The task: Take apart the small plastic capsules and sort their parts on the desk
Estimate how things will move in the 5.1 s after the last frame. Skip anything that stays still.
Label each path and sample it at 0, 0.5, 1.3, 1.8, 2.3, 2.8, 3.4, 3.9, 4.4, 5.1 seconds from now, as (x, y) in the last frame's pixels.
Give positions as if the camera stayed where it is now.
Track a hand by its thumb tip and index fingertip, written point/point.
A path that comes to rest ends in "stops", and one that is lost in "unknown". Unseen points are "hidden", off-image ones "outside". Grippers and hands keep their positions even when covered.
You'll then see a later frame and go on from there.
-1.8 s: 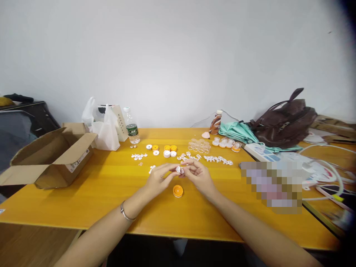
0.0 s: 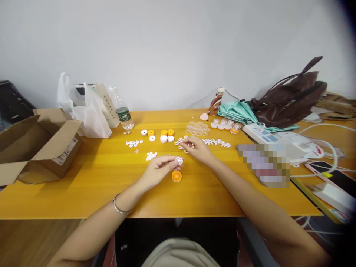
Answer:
flat white printed figure piece: (180, 160) (179, 165) (180, 167) (178, 163) (178, 163) (190, 141) (186, 140) hidden hidden hidden
small white figure stem: hidden hidden hidden (175, 162) (176, 162) (177, 161) (177, 158) (183, 157) (216, 144) hidden
left hand: (178, 162)/(182, 161) (181, 168)/(179, 163) (181, 164)/(179, 173) (178, 161)/(176, 168) (178, 160)/(176, 167) (178, 161)/(178, 167) (177, 160)/(179, 167) (178, 161)/(180, 168) (177, 163)/(179, 167) (178, 176)/(178, 168)
right hand: (182, 145)/(181, 146) (181, 165)/(180, 163) (180, 161)/(181, 166) (177, 160)/(179, 157) (178, 160)/(182, 160) (189, 140)/(189, 141) (185, 140)/(184, 142) (179, 159)/(180, 160) (213, 143)/(218, 140) (194, 154)/(198, 151)

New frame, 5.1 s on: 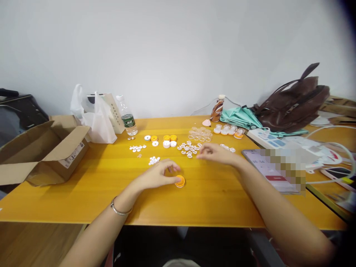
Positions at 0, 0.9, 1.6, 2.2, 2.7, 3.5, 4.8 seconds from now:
orange capsule base shell: (180, 181) (174, 153) (173, 142) stops
left hand: (181, 179)/(180, 172) (175, 156)/(172, 151) (175, 143)/(171, 141) (174, 178)/(175, 178) (178, 181)/(177, 181) (176, 180)/(174, 181) (156, 156)/(157, 158)
right hand: (197, 158)/(202, 156) (183, 187)/(180, 177) (183, 187)/(181, 177) (179, 187)/(182, 176) stops

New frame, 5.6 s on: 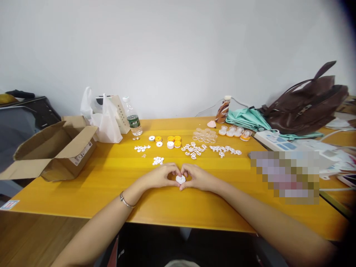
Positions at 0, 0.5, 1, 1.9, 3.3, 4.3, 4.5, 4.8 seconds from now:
left hand: (181, 186)/(181, 178) (184, 181)/(182, 180) (185, 183)/(182, 180) (155, 157)/(155, 159) (179, 179)/(179, 178) (179, 178)/(176, 177) stops
right hand: (180, 190)/(183, 177) (179, 191)/(183, 177) (179, 191)/(186, 177) (180, 185)/(182, 178) (182, 183)/(183, 177) stops

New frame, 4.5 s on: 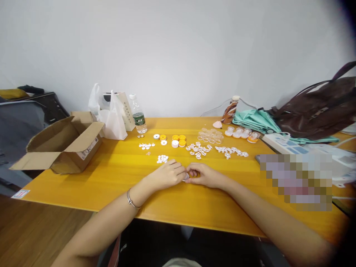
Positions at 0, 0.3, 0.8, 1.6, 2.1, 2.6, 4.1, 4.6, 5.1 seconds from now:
round white capsule insert: (186, 177) (186, 177) (185, 177) (184, 177) (184, 178) (185, 178) (171, 160) (165, 143) (171, 148)
left hand: (185, 178)/(181, 176) (185, 177)/(181, 176) (184, 172)/(183, 173) (151, 152)/(149, 153) (148, 151)/(145, 156) (184, 186)/(186, 173) (171, 162)/(168, 158) (165, 143)/(163, 143) (192, 195)/(195, 186)
right hand: (186, 181)/(189, 178) (186, 181)/(188, 177) (186, 181)/(188, 178) (186, 182)/(185, 176) (186, 186)/(185, 174) (188, 189)/(185, 168) (192, 206)/(189, 182) stops

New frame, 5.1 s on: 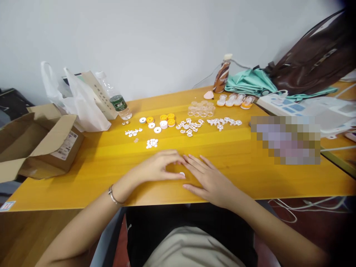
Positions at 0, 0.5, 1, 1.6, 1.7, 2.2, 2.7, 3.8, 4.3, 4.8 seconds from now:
round white capsule insert: (157, 130) (157, 130) (157, 130) (157, 130) (157, 130) (151, 124) stops
small white plastic disc: (182, 174) (179, 168) (123, 137) stops
orange capsule base with white figure: (246, 105) (246, 105) (246, 105) (246, 105) (246, 105) (246, 105) (246, 105) (245, 104) (232, 105) (179, 160)
clear plastic capsule dome: (248, 101) (248, 101) (248, 101) (248, 101) (248, 101) (248, 101) (248, 101) (247, 101) (234, 101) (179, 157)
left hand: (184, 176)/(187, 166) (178, 167)/(181, 168) (123, 138)/(122, 138) (151, 135)/(153, 134) (156, 134)/(157, 134) (148, 125)/(148, 127) (159, 151)/(161, 141) unknown

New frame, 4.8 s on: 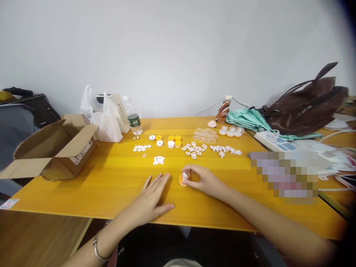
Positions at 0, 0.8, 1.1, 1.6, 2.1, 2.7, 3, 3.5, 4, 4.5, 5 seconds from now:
orange capsule base with white figure: (184, 179) (184, 186) stops
clear plastic capsule dome: (184, 177) (185, 184) (183, 185) (185, 184) (185, 184) (184, 184) (184, 185) (201, 151) (222, 138) (221, 137) (214, 138)
left hand: (172, 206)/(171, 175) (184, 194)/(178, 185) (184, 197)/(178, 187) stops
right hand: (185, 180)/(184, 173) (179, 189)/(191, 185) (181, 188)/(186, 187) (181, 189)/(181, 177) (182, 191)/(181, 182) (179, 188)/(185, 183) (180, 191)/(181, 184) (204, 152)/(203, 145) (220, 139)/(222, 133) (220, 136)/(224, 132) (222, 135)/(224, 128)

